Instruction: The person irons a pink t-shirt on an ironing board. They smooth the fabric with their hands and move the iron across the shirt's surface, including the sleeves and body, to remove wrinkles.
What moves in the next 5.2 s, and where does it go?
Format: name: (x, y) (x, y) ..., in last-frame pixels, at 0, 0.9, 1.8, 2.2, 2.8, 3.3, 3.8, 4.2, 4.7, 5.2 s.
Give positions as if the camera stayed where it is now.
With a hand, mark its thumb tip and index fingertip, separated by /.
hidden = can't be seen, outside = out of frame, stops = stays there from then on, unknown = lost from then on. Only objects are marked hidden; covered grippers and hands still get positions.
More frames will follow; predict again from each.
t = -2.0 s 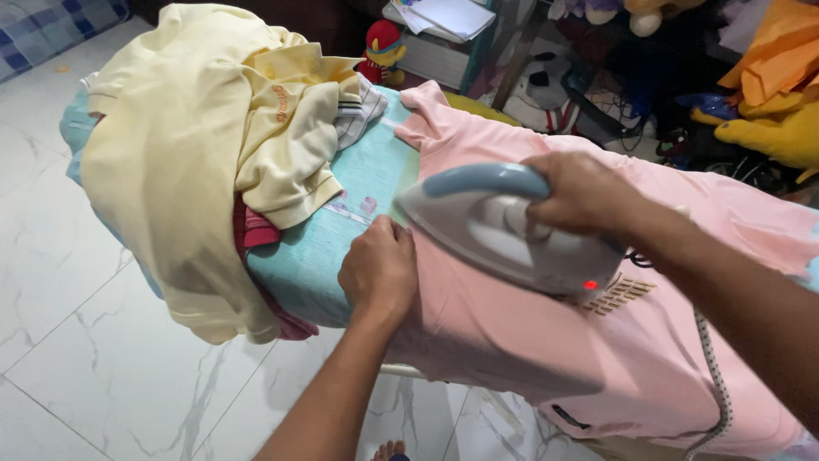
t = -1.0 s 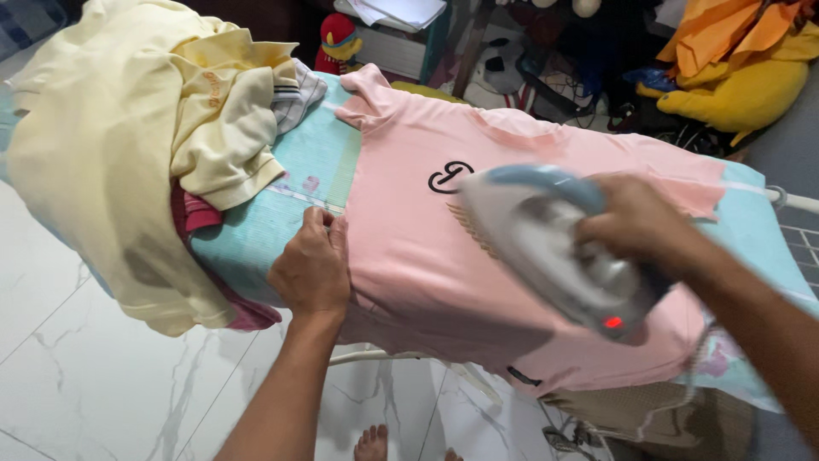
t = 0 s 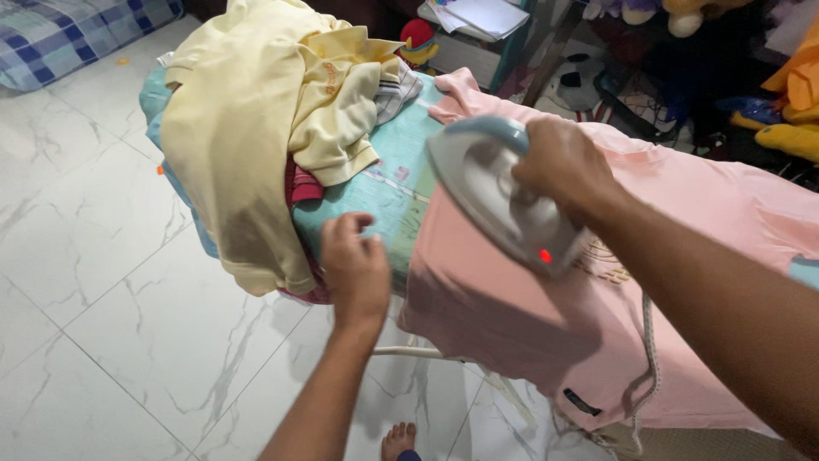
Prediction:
white and blue clothes iron: (505, 195) (720, 316) outside outside stops
pink Dickies t-shirt: (589, 295) (589, 295) (589, 295) (552, 248) (583, 195) (551, 240) (552, 244) (571, 249) (574, 246) (562, 250)
left hand: (374, 237)/(366, 221) (567, 262)/(544, 203) (513, 227)/(498, 192) (415, 149)/(378, 128) (471, 4)/(474, 10) (455, 146)/(438, 131) (421, 199)/(404, 202) (404, 223)/(385, 226) (404, 228)/(384, 234) (406, 223)/(387, 213)
right hand: (522, 175)/(527, 159) (758, 312)/(757, 286) outside (705, 249)/(728, 236) outside (700, 232)/(704, 225) (722, 331)/(717, 310) (760, 337)/(757, 345) (742, 360)/(758, 360) (794, 355)/(802, 338)

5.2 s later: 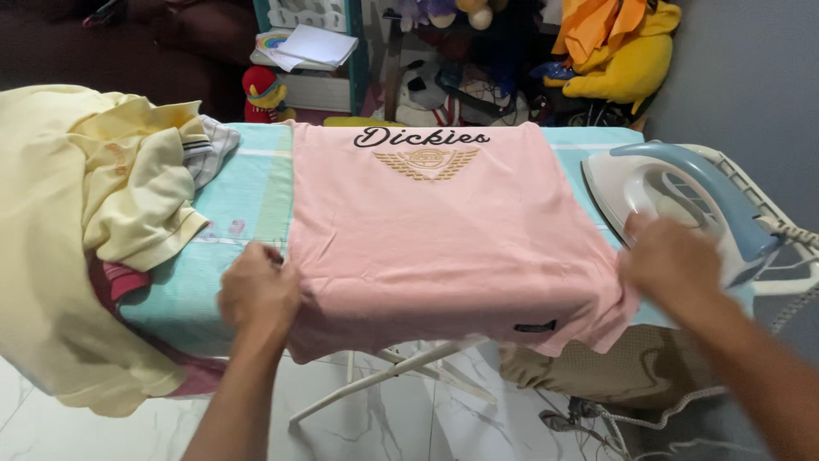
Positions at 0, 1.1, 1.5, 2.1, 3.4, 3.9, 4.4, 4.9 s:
white and blue clothes iron: (674, 205) (493, 157) (435, 220) (396, 210) (581, 197) (567, 261) (523, 249) (373, 273)
pink Dickies t-shirt: (442, 237) (447, 241) (455, 281) (444, 268) (434, 234) (426, 234) (399, 232) (449, 204)
left hand: (292, 263)/(271, 260) (310, 235)/(297, 249) (308, 240)/(299, 253) (307, 243)/(300, 252) (305, 242)/(296, 253) (296, 241)/(290, 249) (295, 249)/(290, 261) (280, 270)/(277, 283)
right hand: (634, 254)/(635, 239) (497, 134)/(500, 115) (450, 197)/(437, 176) (405, 183)/(397, 166) (595, 184)/(600, 167) (595, 254)/(591, 222) (510, 235)/(515, 225) (369, 240)/(377, 232)

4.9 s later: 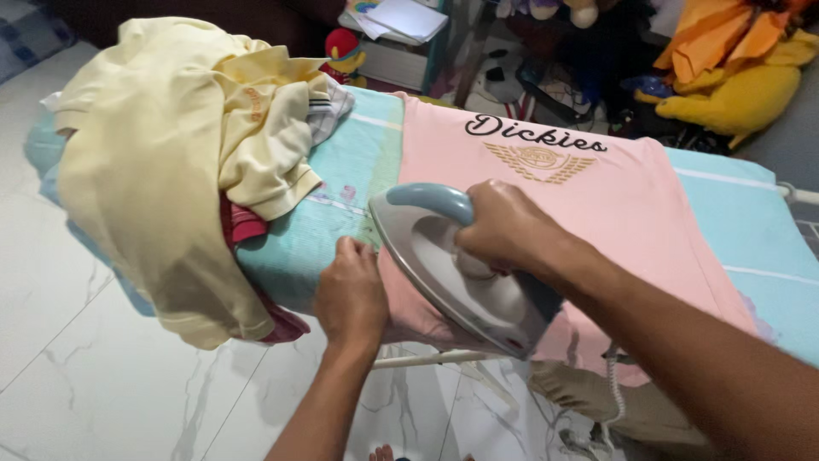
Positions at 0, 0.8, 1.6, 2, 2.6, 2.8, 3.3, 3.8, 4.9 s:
white and blue clothes iron: (461, 266) (467, 246) (439, 250) (582, 242) (516, 163) (485, 131) (513, 166) (575, 206) (619, 300)
pink Dickies t-shirt: (576, 218) (576, 208) (553, 215) (499, 245) (520, 246) (520, 246) (538, 253) (543, 266) (520, 212)
left hand: (371, 241)/(363, 252) (380, 238)/(369, 243) (373, 262)/(358, 246) (411, 228)/(406, 205) (431, 238)/(412, 199) (409, 233)/(397, 203) (386, 232)/(378, 222) (387, 221)/(378, 222) (371, 209)/(361, 211)
right hand: (467, 232)/(474, 226) (479, 217)/(479, 209) (426, 221)/(436, 223) (573, 218)/(594, 220) (523, 146)/(533, 131) (490, 119)/(496, 107) (532, 152)/(533, 134) (590, 192)/(581, 166) (661, 293)/(649, 277)

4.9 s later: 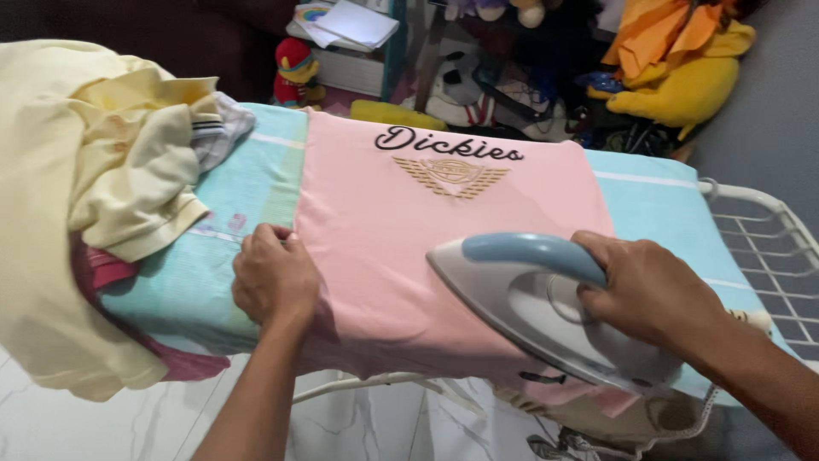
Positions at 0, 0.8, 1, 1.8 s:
white and blue clothes iron: (553, 307) (490, 323) (581, 314) (360, 254)
pink Dickies t-shirt: (435, 230) (463, 231) (441, 258) (464, 239)
left hand: (295, 236)/(286, 238) (311, 244)/(301, 254) (308, 246)/(298, 255) (295, 281)/(282, 259)
right hand: (591, 298)/(580, 281) (527, 319)/(527, 291) (608, 319)/(617, 276) (374, 240)/(378, 221)

